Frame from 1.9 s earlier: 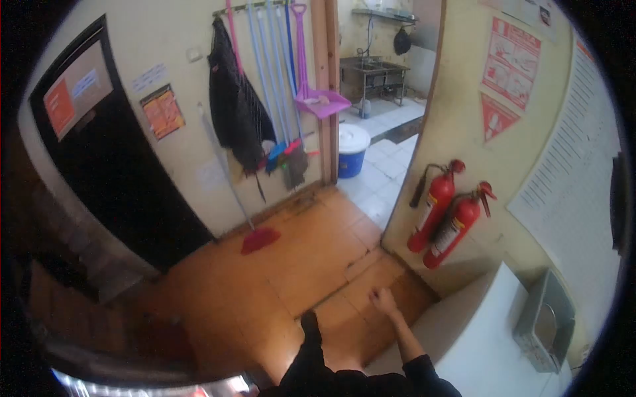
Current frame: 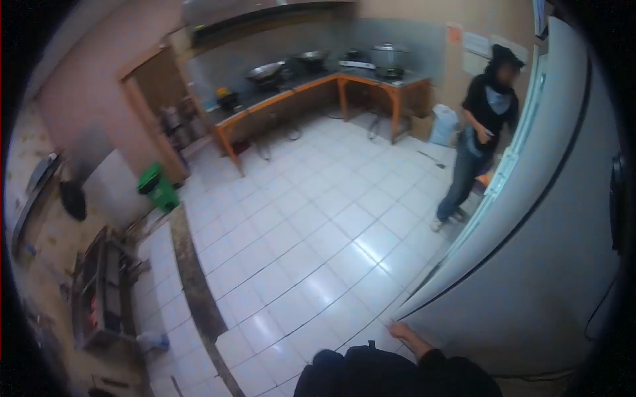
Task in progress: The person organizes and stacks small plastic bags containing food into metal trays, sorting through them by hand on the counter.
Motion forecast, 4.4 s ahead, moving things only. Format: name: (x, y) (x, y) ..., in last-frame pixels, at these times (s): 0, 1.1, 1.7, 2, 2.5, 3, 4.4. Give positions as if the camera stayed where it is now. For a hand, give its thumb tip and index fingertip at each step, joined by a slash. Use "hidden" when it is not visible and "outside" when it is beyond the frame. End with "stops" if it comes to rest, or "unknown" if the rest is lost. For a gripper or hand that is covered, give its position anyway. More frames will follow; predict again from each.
bunch of small plastic food bags: hidden (297, 234) (317, 295) (339, 331) outside hidden hidden
left hand: (276, 354)/(270, 358) (302, 234)/(293, 238) (319, 298)/(310, 291) (349, 336)/(338, 327) outside unknown
right hand: (389, 332)/(389, 332) (364, 275)/(372, 271) (404, 383)/(426, 379) outside unknown

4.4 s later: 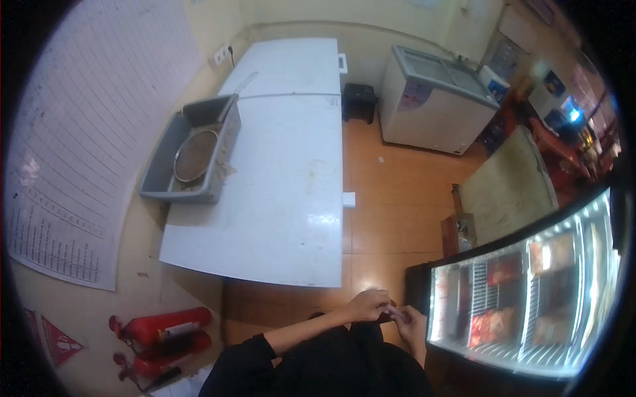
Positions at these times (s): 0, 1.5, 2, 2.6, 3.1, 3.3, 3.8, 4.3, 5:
bunch of small plastic food bags: (391, 312) (514, 100) (538, 119) (559, 139) (576, 171) (578, 178) (587, 198) (594, 225) (586, 246)
small plastic bag of brown food: hidden hidden hidden hidden (584, 175) (590, 189) (596, 229) (590, 248) (590, 252)
left hand: (385, 308)/(390, 306) (509, 101)/(514, 108) (534, 115)/(535, 125) (558, 138)/(557, 143) (577, 170)/(576, 175) (579, 178)/(578, 182) (588, 200)/(588, 202) (594, 225)/(594, 229) (587, 244)/(585, 246)
right hand: (393, 316)/(399, 313) (517, 99)/(518, 99) (540, 119)/(541, 121) (562, 140)/(562, 141) (586, 177)/(585, 177) (593, 192)/(592, 192) (597, 229)/(596, 230) (590, 248)/(591, 249) (590, 253)/(591, 254)

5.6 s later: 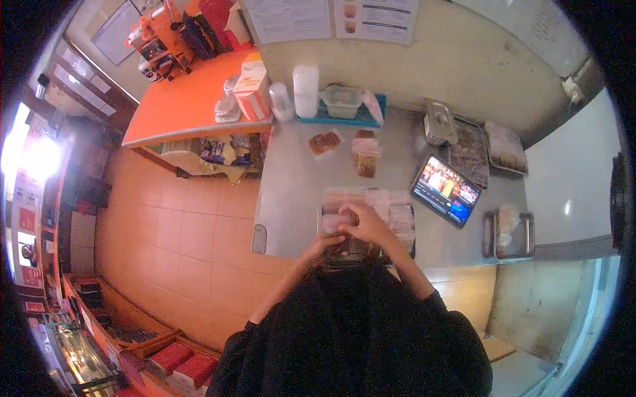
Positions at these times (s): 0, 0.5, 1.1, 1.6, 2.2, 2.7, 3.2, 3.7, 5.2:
bunch of small plastic food bags: (336, 230) (305, 233) (324, 251) (345, 240) (346, 236) (331, 232) (301, 248) (346, 244) (336, 231)
small plastic bag of brown food: hidden (335, 225) (332, 220) (333, 209) (333, 210) hidden hidden hidden hidden
left hand: (343, 237)/(348, 233) (314, 231)/(317, 223) (329, 255)/(335, 250) (347, 244)/(349, 241) (348, 236)/(347, 235) (340, 233)/(343, 228) (296, 237)/(302, 234) (350, 249)/(350, 246) (345, 232)/(350, 232)
right hand: (342, 224)/(345, 213) (342, 222)/(339, 217) (337, 217)/(338, 214) (340, 212)/(338, 206) (338, 205)/(334, 199) (339, 225)/(341, 214) (344, 230)/(345, 228) (338, 216)/(339, 213) (348, 220)/(349, 209)

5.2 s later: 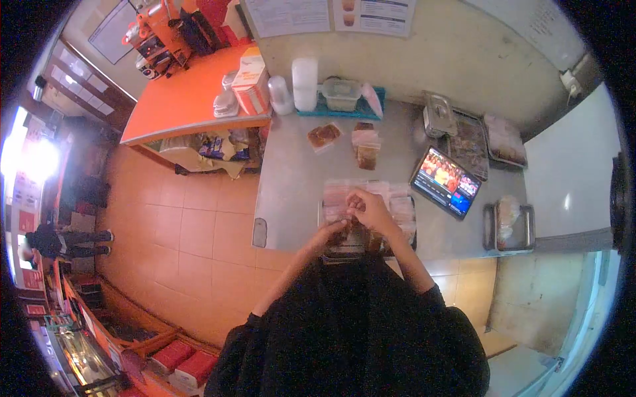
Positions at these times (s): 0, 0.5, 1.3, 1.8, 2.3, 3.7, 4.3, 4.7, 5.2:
bunch of small plastic food bags: (337, 222) (333, 222) (354, 236) (358, 227) (339, 227) (344, 233) (343, 228) (338, 230) (322, 233)
left hand: (346, 223)/(350, 223) (343, 223)/(345, 214) (356, 236)/(360, 235) (364, 230)/(368, 227) (345, 232)/(352, 227) (350, 237)/(351, 227) (347, 230)/(351, 222) (345, 231)/(352, 229) (327, 231)/(330, 223)
right hand: (348, 211)/(349, 200) (342, 214)/(342, 202) (354, 208)/(353, 206) (358, 202)/(354, 195) (347, 219)/(347, 208) (339, 209)/(339, 203) (338, 202)/(336, 195) (346, 220)/(347, 211) (351, 218)/(349, 215)

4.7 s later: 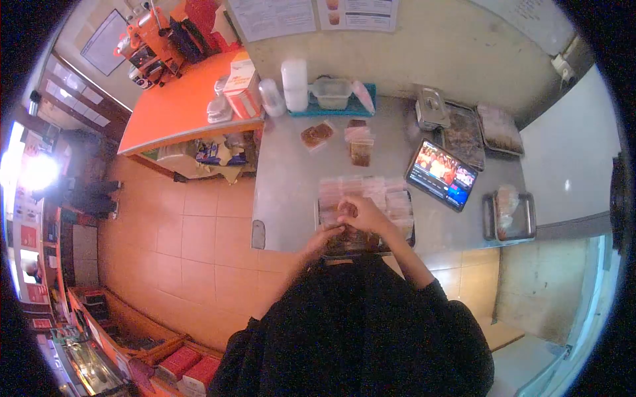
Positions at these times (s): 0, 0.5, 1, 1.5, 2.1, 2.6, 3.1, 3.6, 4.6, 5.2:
bunch of small plastic food bags: (335, 227) (319, 232) (349, 228) (353, 225) (353, 225) (345, 223) (327, 240) (331, 243) (341, 225) (347, 224)
small plastic bag of brown food: hidden (338, 215) (349, 202) (351, 201) (352, 200) hidden hidden hidden hidden hidden
left hand: (342, 229)/(349, 226) (324, 229)/(326, 221) (354, 231)/(358, 220) (356, 227)/(361, 219) (355, 226)/(360, 217) (350, 229)/(356, 224) (321, 232)/(333, 232) (331, 239)/(340, 243) (341, 224)/(343, 224) (344, 227)/(352, 227)
right hand: (341, 217)/(342, 208) (347, 215)/(345, 212) (357, 204)/(354, 195) (360, 199)/(359, 195) (358, 199)/(361, 194) (349, 226)/(349, 217) (339, 207)/(338, 203) (330, 219)/(331, 215) (330, 203)/(327, 196) (348, 220)/(348, 216)

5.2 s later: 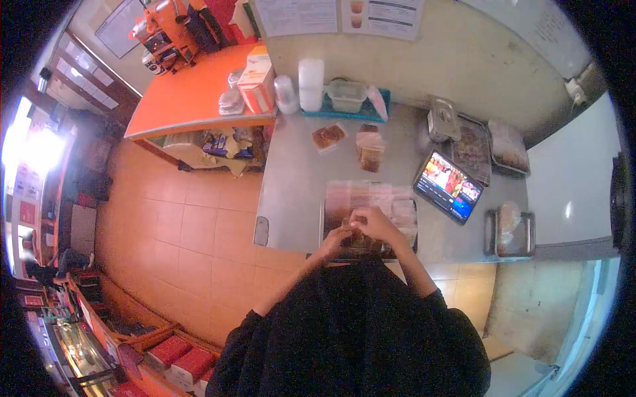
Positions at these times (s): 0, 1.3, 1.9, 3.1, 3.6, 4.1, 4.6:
small zip bag of reddish-brown food: (335, 133) (335, 133) (335, 133) (332, 136) (344, 133) (340, 234) (335, 219)
small zip bag of reddish-brown food: (322, 139) (322, 139) (322, 139) (322, 139) (321, 138) (320, 142) (303, 206)
left hand: (349, 231)/(357, 231) (360, 237)/(358, 234) (361, 238)/(359, 231) (333, 234)/(336, 226) (322, 155)/(324, 146) (318, 148)/(319, 139) (298, 192)/(299, 192)
right hand: (353, 225)/(354, 220) (363, 209)/(361, 203) (359, 209)/(358, 205) (336, 129)/(344, 125) (348, 136)/(349, 126) (338, 234)/(338, 229) (334, 216)/(336, 211)

